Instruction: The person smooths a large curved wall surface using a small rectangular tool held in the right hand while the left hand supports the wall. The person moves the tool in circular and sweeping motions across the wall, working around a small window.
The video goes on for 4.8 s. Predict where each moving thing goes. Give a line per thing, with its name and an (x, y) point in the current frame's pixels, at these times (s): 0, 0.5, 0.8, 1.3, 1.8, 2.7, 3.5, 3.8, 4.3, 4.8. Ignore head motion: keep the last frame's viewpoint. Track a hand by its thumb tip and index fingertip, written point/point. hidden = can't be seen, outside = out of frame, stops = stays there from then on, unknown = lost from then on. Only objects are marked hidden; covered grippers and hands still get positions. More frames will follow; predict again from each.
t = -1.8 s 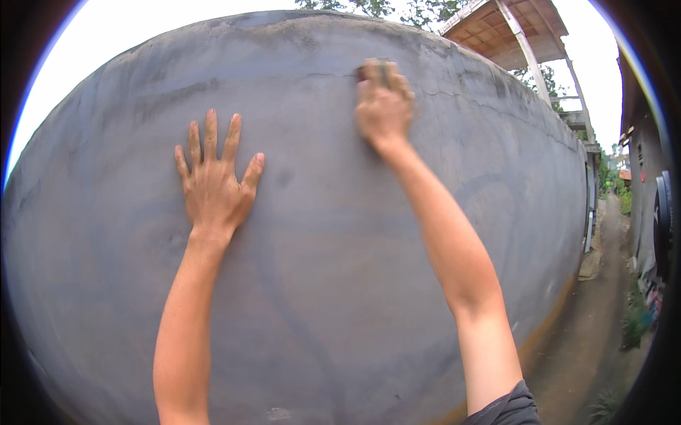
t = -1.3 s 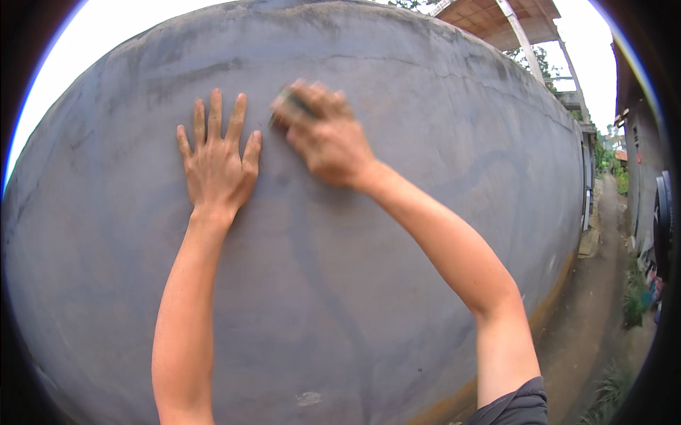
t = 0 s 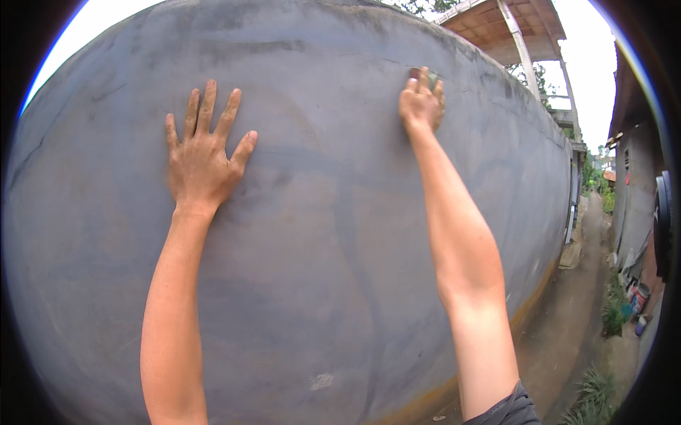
small rectangular sanding block: (424, 80) (463, 119) (241, 120) (212, 111) (380, 62) (403, 86) (178, 109) (372, 59) (353, 58) (381, 69)
left hand: (244, 133)/(233, 93) (202, 136)/(180, 101) (195, 146)/(179, 107) (181, 147)/(162, 111) (194, 144)/(171, 109) (178, 153)/(155, 119) (143, 149)/(127, 114) unknown
right hand: (387, 75)/(397, 58) (443, 102)/(450, 94) (266, 121)/(260, 99) (242, 105)/(242, 86) (346, 65)/(356, 48) (375, 82)/(385, 67) (198, 114)/(204, 86) (337, 56)/(352, 42) (321, 53)/(338, 39) (355, 56)/(367, 53)

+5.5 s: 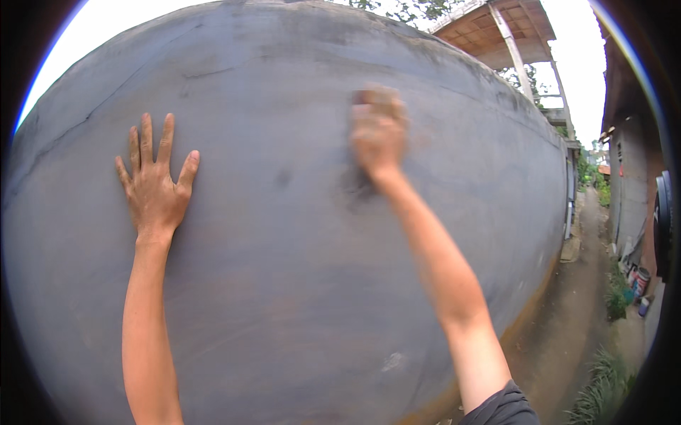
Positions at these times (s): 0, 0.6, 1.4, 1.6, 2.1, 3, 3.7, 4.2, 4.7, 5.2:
small rectangular sanding block: (372, 103) (467, 135) (477, 134) (396, 84) (349, 86) (174, 110) (274, 80) (218, 102) (318, 121) (370, 134)
right hand: (366, 116)/(371, 99) (450, 132)/(458, 128) (468, 128)/(478, 122) (378, 90)/(391, 71) (318, 89)/(336, 71) (171, 128)/(166, 98) (260, 100)/(264, 69) (227, 112)/(230, 80) (296, 140)/(311, 111) (342, 130)/(367, 113)

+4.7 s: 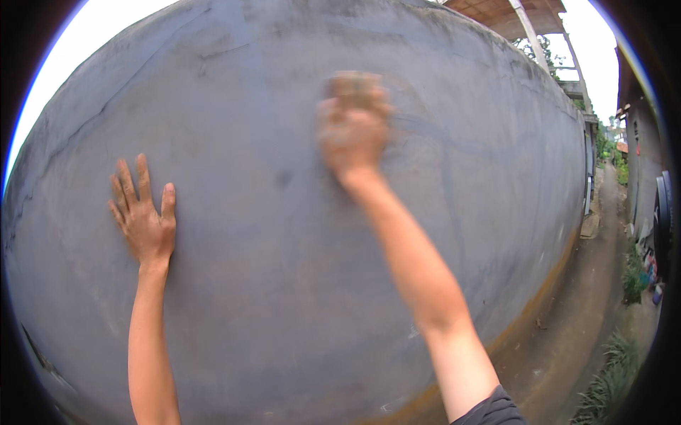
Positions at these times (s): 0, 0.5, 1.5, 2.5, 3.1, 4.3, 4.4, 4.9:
small rectangular sanding block: (353, 90) (403, 102) (264, 64) (172, 82) (329, 80) (91, 185) (178, 81) (115, 103)
left hand: (170, 186)/(144, 157) (128, 216)/(101, 192) (105, 203)/(83, 179) (100, 221)/(79, 197) (94, 220)/(74, 198) (77, 236)/(62, 213) (72, 229)/(57, 209) (72, 235)/(57, 212)
right hand: (334, 109)/(346, 82) (378, 99)/(399, 83) (232, 78)/(250, 49) (164, 102)/(174, 73) (296, 81)/(325, 63) (98, 175)/(92, 152) (160, 106)/(170, 80) (108, 122)/(111, 94)

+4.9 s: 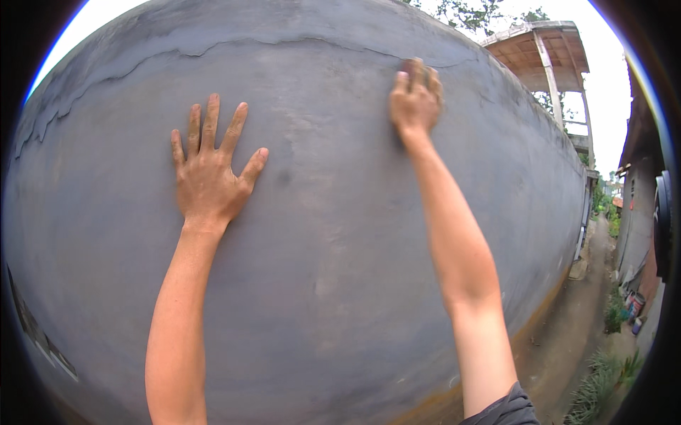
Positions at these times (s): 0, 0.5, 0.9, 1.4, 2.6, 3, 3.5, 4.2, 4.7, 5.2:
small rectangular sanding block: (415, 72) (393, 87) (466, 129) (313, 78) (258, 105) (482, 152) (199, 100) (339, 45) (366, 62) (312, 53)
left hand: (259, 150)/(244, 108) (230, 147)/(216, 110) (234, 160)/(216, 118) (186, 152)/(175, 113) (158, 154)/(142, 119) (159, 164)/(136, 129) (164, 161)/(154, 122) (118, 154)/(102, 123) (109, 171)/(93, 138) (104, 171)/(94, 138)
right hand: (389, 76)/(404, 59) (373, 97)/(378, 77) (447, 125)/(460, 117) (306, 92)/(309, 62) (257, 126)/(255, 91) (474, 148)/(483, 139) (205, 119)/(207, 83) (302, 57)/(320, 31) (329, 53)/(353, 37) (272, 67)/(286, 46)

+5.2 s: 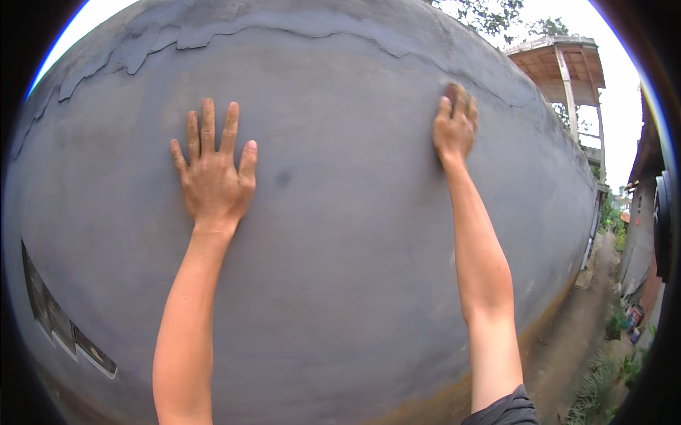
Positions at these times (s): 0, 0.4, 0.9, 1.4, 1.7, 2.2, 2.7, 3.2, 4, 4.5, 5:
small rectangular sanding block: (455, 97) (302, 173) (347, 195) (500, 191) (401, 216) (403, 190) (336, 123) (257, 161) (394, 65) (428, 96) (147, 125)
left hand: (247, 143)/(239, 105) (217, 153)/(201, 116) (293, 182)/(278, 144) (309, 192)/(292, 154) (301, 221)/(291, 177) unknown
right hand: (424, 96)/(432, 81) (311, 187)/(299, 155) (357, 210)/(352, 182) (481, 186)/(493, 177) (399, 232)/(404, 204) (395, 215)/(407, 188) (307, 166)/(308, 131) (276, 160)/(267, 123) (365, 67)/(384, 55) (398, 98)/(414, 86) (155, 132)/(147, 103)

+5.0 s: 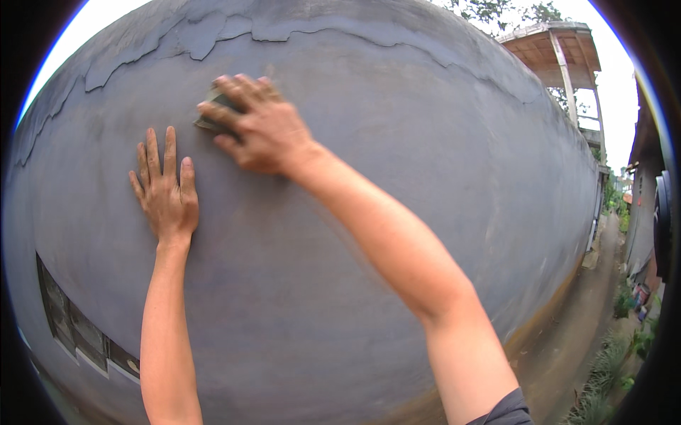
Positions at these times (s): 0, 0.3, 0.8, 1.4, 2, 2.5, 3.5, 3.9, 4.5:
small rectangular sanding block: (220, 112) (441, 78) (394, 59) (321, 74) (340, 157) (276, 220) (362, 77) (194, 85) (139, 180)
left hand: (184, 161)/(167, 131) (203, 157)/(183, 126) (183, 156)/(164, 131) (175, 160)/(157, 134) (177, 198)/(152, 167) (189, 238)/(167, 198) (120, 188)/(103, 159) (113, 191)/(96, 163) (104, 184)/(89, 161)
right hand: (230, 120)/(220, 89) (418, 70)/(437, 61) (371, 69)/(386, 49) (308, 100)/(306, 66) (344, 186)/(334, 157) (284, 235)/(265, 206) (337, 78)/(365, 58) (198, 102)/(195, 75) (148, 189)/(135, 159)

